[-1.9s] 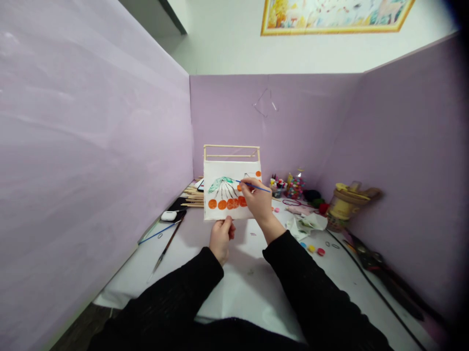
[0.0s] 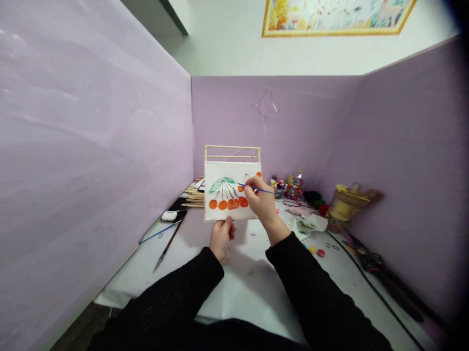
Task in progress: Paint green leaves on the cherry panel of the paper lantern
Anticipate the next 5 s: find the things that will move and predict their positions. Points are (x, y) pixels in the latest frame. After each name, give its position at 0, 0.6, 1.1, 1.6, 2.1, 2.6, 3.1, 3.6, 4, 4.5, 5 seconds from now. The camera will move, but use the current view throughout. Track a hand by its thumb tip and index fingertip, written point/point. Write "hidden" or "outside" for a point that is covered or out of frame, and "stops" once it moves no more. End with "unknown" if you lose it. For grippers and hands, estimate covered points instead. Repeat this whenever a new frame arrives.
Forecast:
thin blue paintbrush: (254, 188) (252, 188) (252, 187) (255, 188) (302, 179) (326, 222) (316, 222) (304, 223) (301, 227) (313, 226) (275, 173)
right hand: (248, 187)/(245, 189) (246, 186)/(243, 187) (247, 187)/(244, 188) (251, 186)/(247, 188) (288, 177)/(284, 174) (314, 217)/(311, 214) (307, 224)/(306, 229) (296, 228)/(294, 233) (292, 231)/(291, 234) (302, 228)/(300, 231) (258, 180)/(263, 181)

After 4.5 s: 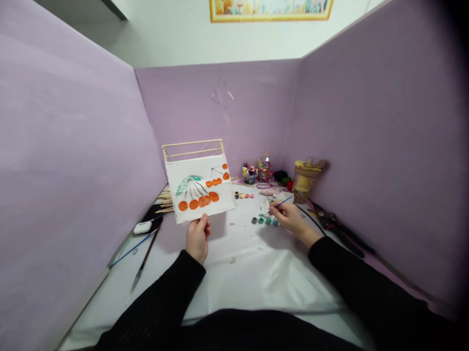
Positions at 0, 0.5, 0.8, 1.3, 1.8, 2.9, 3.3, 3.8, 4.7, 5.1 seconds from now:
thin blue paintbrush: (279, 205) (232, 164) (223, 168) (217, 176) stops
right hand: (270, 208)/(270, 212) (217, 174)/(223, 174) (214, 167)/(215, 170) (208, 175)/(211, 179) (209, 175)/(211, 179) (211, 174)/(213, 179) stops

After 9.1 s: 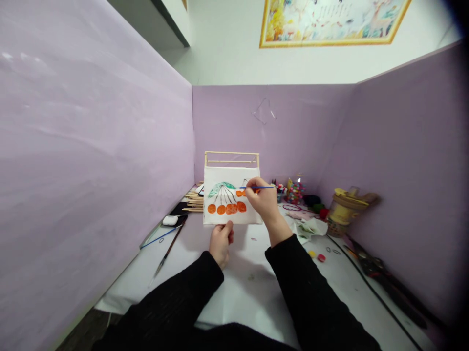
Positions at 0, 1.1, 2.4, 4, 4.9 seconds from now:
thin blue paintbrush: (254, 187) (254, 189) (253, 190) (317, 185) (297, 224)
right hand: (250, 189)/(247, 189) (251, 190)/(248, 191) (248, 190)/(245, 191) (307, 183)/(304, 179) (289, 229)/(294, 236)

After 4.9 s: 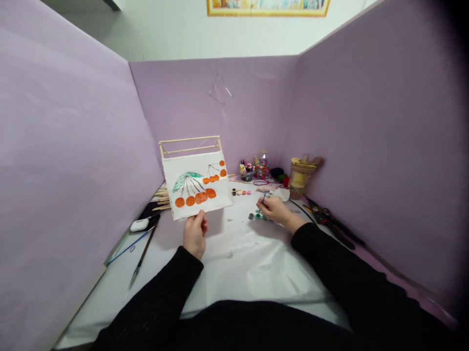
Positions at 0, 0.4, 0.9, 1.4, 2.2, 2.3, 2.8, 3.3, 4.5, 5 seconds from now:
thin blue paintbrush: (263, 199) (262, 201) (286, 185) (226, 161) (217, 169) stops
right hand: (257, 205)/(262, 210) (256, 207)/(261, 213) (273, 184)/(269, 185) (218, 160)/(219, 161) (214, 169)/(213, 173) stops

